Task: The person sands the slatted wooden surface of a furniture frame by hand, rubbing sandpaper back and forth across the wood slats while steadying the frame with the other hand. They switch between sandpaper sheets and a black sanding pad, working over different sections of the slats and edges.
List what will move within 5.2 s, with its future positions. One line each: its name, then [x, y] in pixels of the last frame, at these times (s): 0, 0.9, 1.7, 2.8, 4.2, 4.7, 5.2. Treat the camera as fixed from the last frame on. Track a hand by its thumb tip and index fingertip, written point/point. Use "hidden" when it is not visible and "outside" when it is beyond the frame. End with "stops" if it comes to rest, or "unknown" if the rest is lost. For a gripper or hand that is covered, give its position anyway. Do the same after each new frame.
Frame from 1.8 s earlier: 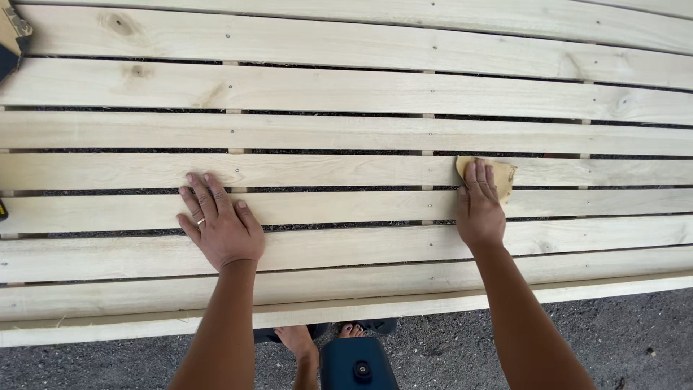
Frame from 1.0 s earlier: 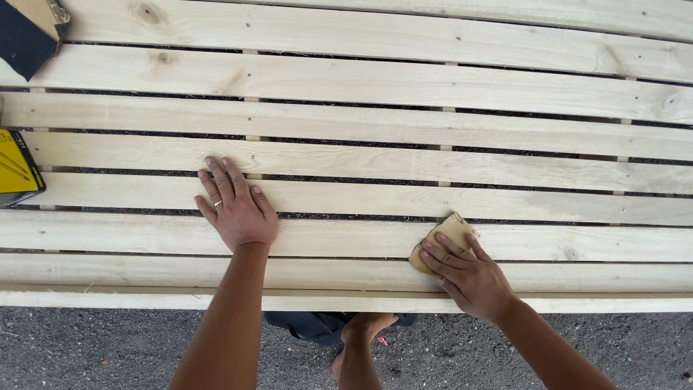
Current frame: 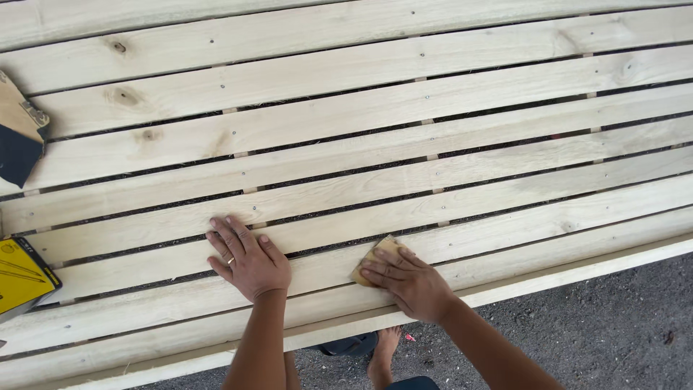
sandpaper piece with black grit and tan backing: [380, 263] [508, 215] [497, 151] [499, 106] [482, 42] [594, 9] outside
left hand: [262, 238]/[228, 217] [255, 245]/[209, 231] [341, 158]/[309, 128] [357, 173]/[328, 145] [345, 172]/[315, 146] [343, 175]/[313, 149] [405, 102]/[374, 74]
right hand: [385, 291]/[368, 270] [470, 203]/[489, 189] [470, 155]/[484, 136] [472, 118]/[483, 98] [467, 64]/[467, 41] [573, 14]/[571, 18] outside

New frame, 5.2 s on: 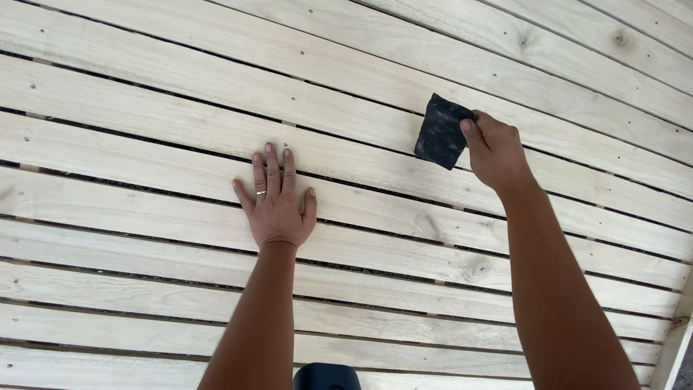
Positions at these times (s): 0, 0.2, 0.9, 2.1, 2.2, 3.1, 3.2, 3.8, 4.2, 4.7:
sandpaper piece with black grit and tan backing: [444, 131] [443, 140] [429, 149] [418, 165] [388, 161] [426, 168] [391, 161] [392, 161] [413, 166] [388, 161]
right hand: [460, 123]/[461, 140] [460, 133]/[460, 136] [425, 159]/[427, 152] [433, 168]/[421, 164] [418, 169]/[404, 163] [447, 173]/[428, 170] [417, 170]/[402, 168] [427, 170]/[413, 169] [446, 175]/[430, 173] [416, 169]/[402, 168]

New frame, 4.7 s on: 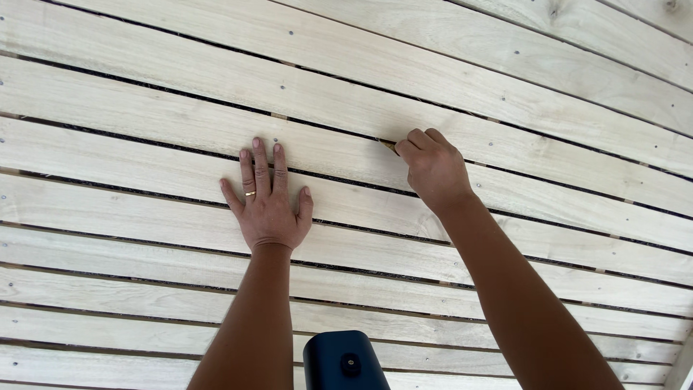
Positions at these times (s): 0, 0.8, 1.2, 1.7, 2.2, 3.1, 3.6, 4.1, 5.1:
sandpaper piece with black grit and tan backing: [394, 146] [430, 160] [478, 179] [316, 182] [399, 188] [293, 198] [341, 202] [355, 211] [348, 208]
left hand: [303, 187]/[278, 145] [310, 188]/[286, 147] [308, 185]/[283, 142] [278, 175]/[262, 137] [244, 273]/[216, 248] [250, 249]/[221, 221] [264, 233]/[233, 205] [273, 218]/[240, 192] [317, 236]/[284, 236]
right hand: [424, 155]/[409, 154] [441, 160]/[431, 158] [496, 187]/[483, 184] [319, 212]/[319, 188] [382, 213]/[394, 190] [313, 226]/[296, 204] [356, 225]/[339, 205] [371, 224]/[348, 208] [357, 215]/[331, 206]

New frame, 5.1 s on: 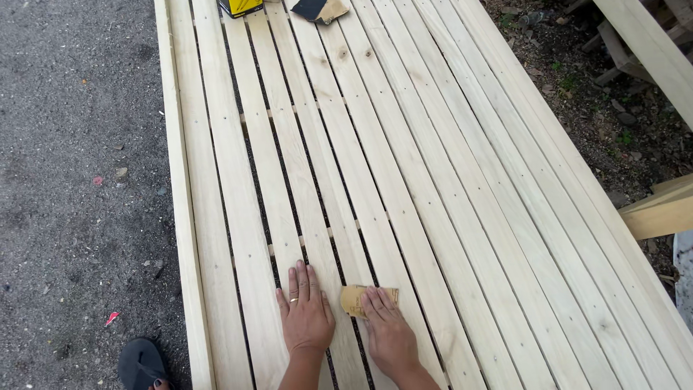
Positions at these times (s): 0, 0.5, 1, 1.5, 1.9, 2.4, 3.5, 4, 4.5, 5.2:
sandpaper piece with black grit and tan backing: [368, 300] [359, 266] [346, 261] [347, 271] [341, 259] [337, 250] [345, 269] [349, 270] [355, 284] [357, 282]
left hand: [322, 294]/[308, 267] [323, 291]/[308, 263] [344, 268]/[342, 267] [348, 277]/[341, 277] [346, 258]/[338, 264] [349, 265]/[336, 246] [362, 281]/[343, 260] [369, 284]/[345, 261] [369, 301]/[350, 272] [348, 273]/[355, 277]
right hand: [366, 312]/[362, 284] [351, 278]/[351, 252] [370, 249]/[371, 258] [382, 257]/[395, 231] [379, 260]/[394, 234] [379, 264]/[393, 236] [381, 266]/[396, 238] [383, 265]/[397, 238] [383, 265]/[397, 238] [383, 245]/[398, 219]

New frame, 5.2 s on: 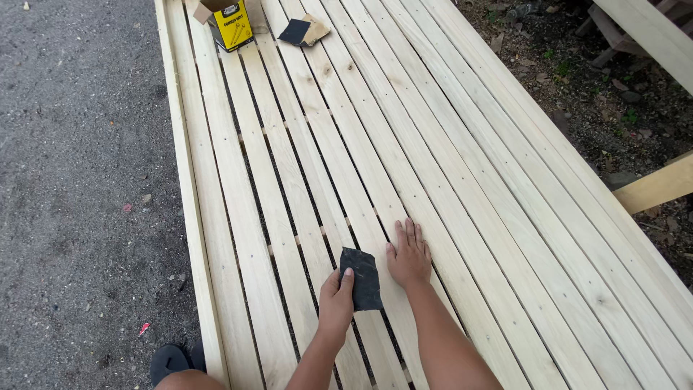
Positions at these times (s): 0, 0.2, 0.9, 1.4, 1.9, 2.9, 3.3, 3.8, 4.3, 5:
sandpaper piece with black grit and tan backing: [361, 278] [326, 235] [303, 238] [307, 240] [385, 249] [393, 267] [359, 248] [371, 260] [374, 258] [379, 269]
left hand: [351, 270]/[359, 274] [314, 240]/[331, 235] [299, 233]/[318, 245] [303, 235]/[321, 246] [365, 237]/[367, 245] [351, 291]/[336, 260] stops
right hand: [385, 242]/[397, 216] [372, 236]/[367, 234] [354, 273]/[352, 281] [353, 275]/[352, 283] [384, 247]/[380, 248] [391, 275]/[394, 273] [380, 265]/[370, 246] [372, 261]/[377, 256] [376, 254]/[371, 245] [385, 273]/[377, 264]

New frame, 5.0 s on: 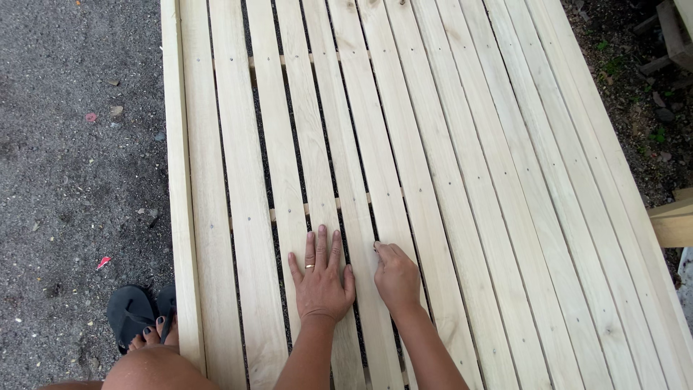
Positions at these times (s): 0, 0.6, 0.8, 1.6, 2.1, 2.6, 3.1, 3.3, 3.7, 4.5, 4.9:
sandpaper piece with black grit and tan backing: [377, 248] [379, 248] [374, 223] [374, 221] [370, 222] [372, 231] [429, 268] [450, 252] [414, 259] [377, 241] [371, 242]
left hand: [346, 268]/[336, 230] [349, 268]/[338, 231] [349, 267]/[338, 230] [351, 267]/[340, 230] [349, 269]/[338, 231] [348, 268]/[337, 229] [347, 266]/[337, 230] [348, 267]/[338, 231] [349, 257]/[336, 223] [382, 236]/[363, 244] [371, 223]/[362, 236]
right hand: [383, 254]/[376, 242] [384, 250]/[377, 239] [381, 234]/[376, 225] [382, 236]/[376, 226] [377, 229]/[371, 221] [379, 238]/[373, 230] [433, 263]/[426, 249] [437, 258]/[425, 243] [417, 252]/[416, 236] [413, 236]/[432, 215] [407, 236]/[426, 216]

